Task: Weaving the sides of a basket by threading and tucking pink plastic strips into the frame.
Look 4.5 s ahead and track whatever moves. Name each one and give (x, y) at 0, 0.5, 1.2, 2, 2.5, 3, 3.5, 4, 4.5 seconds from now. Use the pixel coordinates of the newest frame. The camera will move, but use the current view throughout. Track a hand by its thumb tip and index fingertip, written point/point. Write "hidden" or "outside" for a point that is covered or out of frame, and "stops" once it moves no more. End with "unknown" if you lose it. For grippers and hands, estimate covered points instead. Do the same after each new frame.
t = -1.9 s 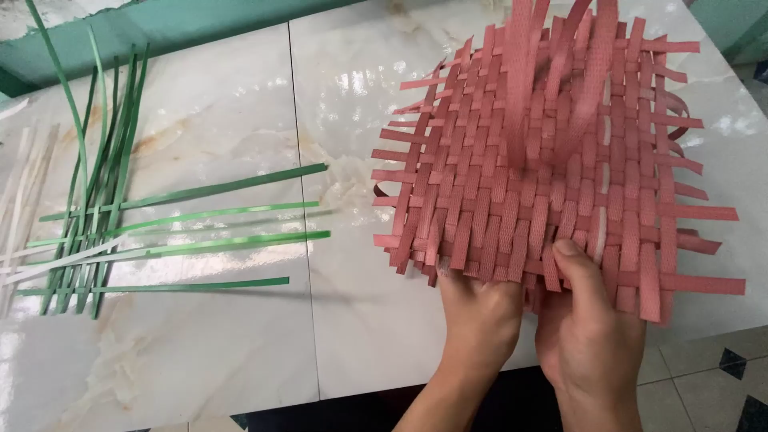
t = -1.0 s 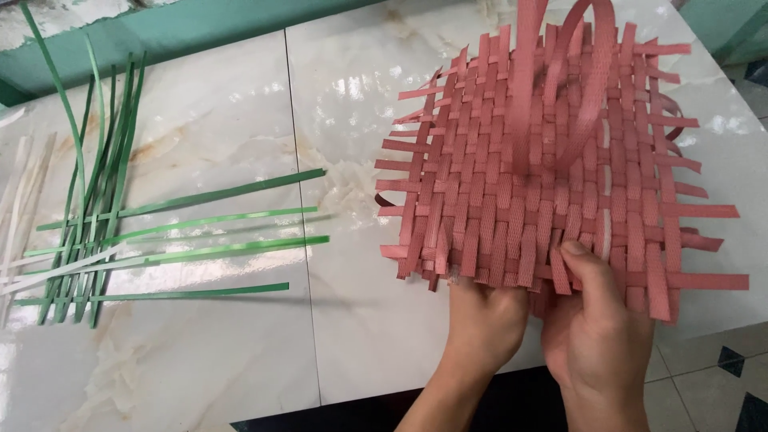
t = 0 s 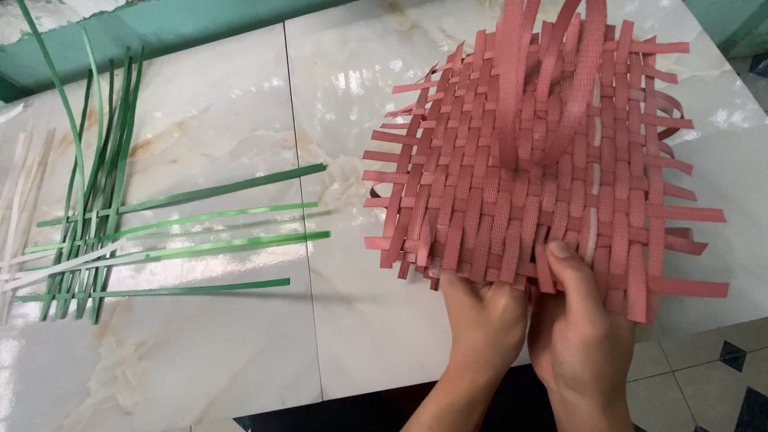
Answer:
left hand: (511, 268)/(511, 266) (515, 253)/(506, 276) (511, 231)/(481, 194) (512, 232)/(501, 209) (514, 239)/(481, 200) (506, 251)/(504, 276) (502, 249)/(502, 288) (476, 258)/(478, 296) (475, 247)/(492, 305)
right hand: (558, 244)/(587, 200) (579, 235)/(613, 181) (574, 240)/(598, 194) (565, 242)/(588, 202) (568, 245)/(598, 193) (588, 231)/(594, 189) (600, 286)/(573, 225) (582, 286)/(559, 288) (577, 279)/(564, 274)

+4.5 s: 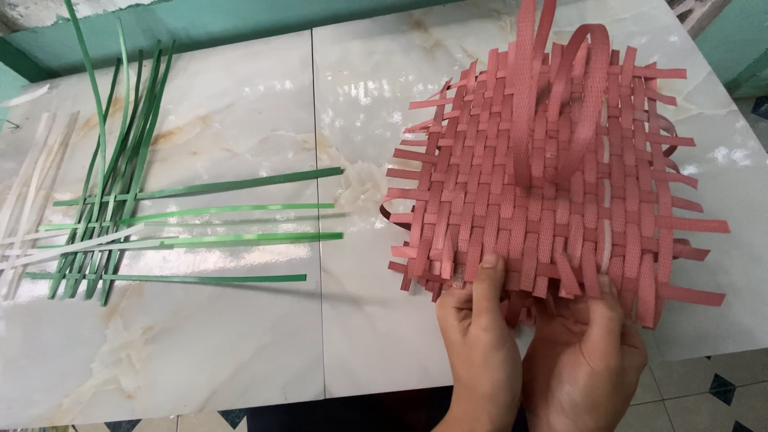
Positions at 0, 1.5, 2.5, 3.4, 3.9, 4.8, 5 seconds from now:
pink woven plastic strip basket: (547, 192) (546, 190) (554, 207) (542, 177) (560, 156) (579, 138) (563, 135)
left hand: (494, 257)/(506, 314) (491, 227)/(520, 238) (410, 262)/(397, 197) (410, 195)/(432, 157) (400, 203)/(424, 153) (419, 232)/(425, 190) (405, 230)/(389, 177)
right hand: (590, 296)/(578, 290) (630, 303)/(580, 220) (653, 325)/(716, 313) outside/(609, 258) (595, 255)/(614, 233) (670, 217)/(687, 185) (655, 223)/(671, 185)

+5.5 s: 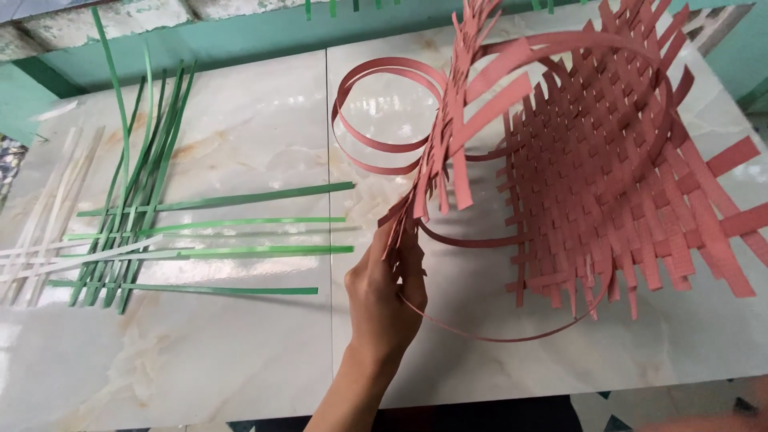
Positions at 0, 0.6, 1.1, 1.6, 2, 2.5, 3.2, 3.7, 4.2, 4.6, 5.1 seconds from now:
pink woven plastic strip basket: (552, 162) (536, 172) (531, 171) (543, 165) (560, 156) (554, 154) (473, 151) (479, 150) (489, 152) (509, 145) (512, 144)
left hand: (403, 240)/(411, 218) (402, 240)/(384, 215) (405, 259)/(402, 230) (408, 242)/(409, 210) (425, 245)/(426, 208) (422, 246)/(421, 207) (355, 226)/(368, 240) (357, 227)/(378, 230) (362, 235)/(380, 230) (376, 238)/(392, 222) (385, 241)/(398, 213)
right hand: (591, 396)/(583, 348) (447, 295)/(423, 266) (436, 261)/(429, 243) (449, 255)/(442, 252) (466, 266)/(458, 254) (464, 263)/(455, 247) (418, 265)/(401, 249) (418, 251)/(402, 233) (420, 246)/(397, 226) (433, 231)/(414, 227) (432, 236)/(417, 237)

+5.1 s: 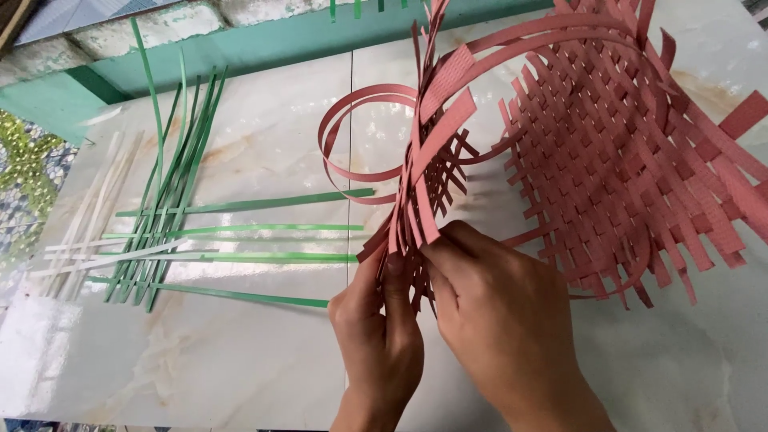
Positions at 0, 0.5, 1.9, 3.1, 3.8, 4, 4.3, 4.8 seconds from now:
pink woven plastic strip basket: (540, 156) (537, 157) (540, 160) (554, 163) (519, 179) (531, 177) (536, 170) (548, 173)
left hand: (392, 262)/(408, 231) (391, 268)/(412, 272) (401, 277)/(416, 247) (410, 275)/(429, 255) (397, 275)/(414, 259) (401, 276)/(411, 247) (403, 280)/(413, 245) (407, 284)/(420, 252)
right hand: (445, 257)/(428, 258) (417, 259)/(421, 272) (439, 279)/(460, 304) (453, 298)/(466, 319) (429, 281)/(454, 335) (433, 276)/(462, 335) (453, 274)/(455, 323) (454, 303)/(468, 317)

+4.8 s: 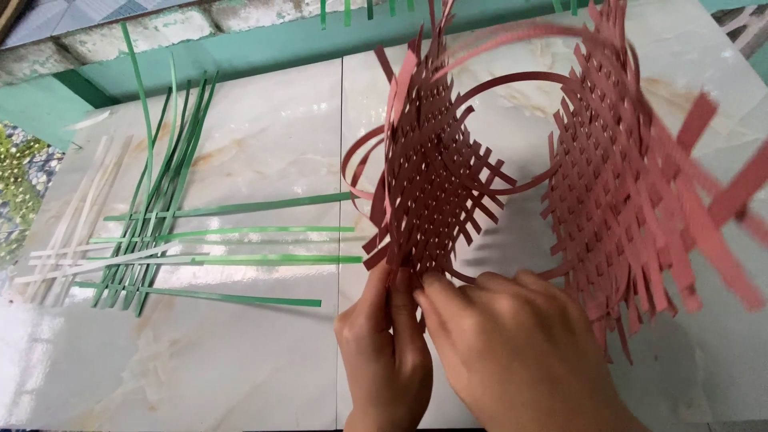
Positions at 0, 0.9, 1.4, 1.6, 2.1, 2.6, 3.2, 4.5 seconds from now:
pink woven plastic strip basket: (528, 174) (540, 179) (538, 184) (542, 183) (528, 186) (544, 184) (535, 198) (547, 200)
left hand: (396, 282)/(408, 250) (405, 294)/(414, 255) (406, 294)/(424, 268) (409, 294)/(429, 272) (403, 297)/(425, 280) (406, 293)/(428, 277) (401, 287)/(417, 252) (414, 298)/(425, 263)
right hand: (441, 299)/(454, 312) (434, 266)/(416, 280) (434, 237)/(424, 246) (448, 251)/(428, 252) (422, 248)/(418, 239) (430, 257)/(422, 234) (443, 258)/(461, 276) (458, 291)/(457, 319)

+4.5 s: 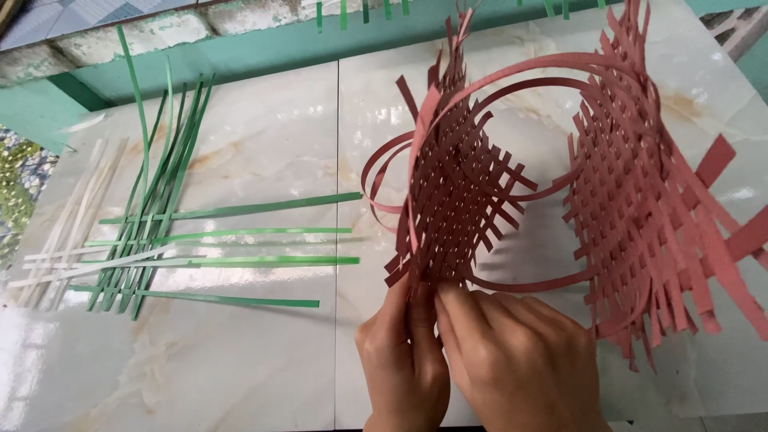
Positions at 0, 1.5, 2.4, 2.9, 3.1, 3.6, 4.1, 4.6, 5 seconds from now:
pink woven plastic strip basket: (546, 198) (529, 185) (524, 191) (578, 192) (583, 212) (593, 218) (597, 220) (596, 221) (602, 225)
left hand: (415, 296)/(427, 261) (409, 288)/(424, 266) (409, 288)/(419, 267) (502, 249)/(518, 212) (573, 284)/(556, 255) outside/(484, 375) (529, 290)/(544, 300) (539, 276)/(536, 299) (545, 279)/(539, 321)
right hand: (459, 288)/(459, 316) (436, 289)/(458, 322) (441, 305)/(452, 327) (521, 274)/(524, 311) (560, 297)/(540, 312) (617, 317)/(589, 313) (610, 317)/(600, 294) (592, 327)/(575, 362) (592, 321)/(573, 341)

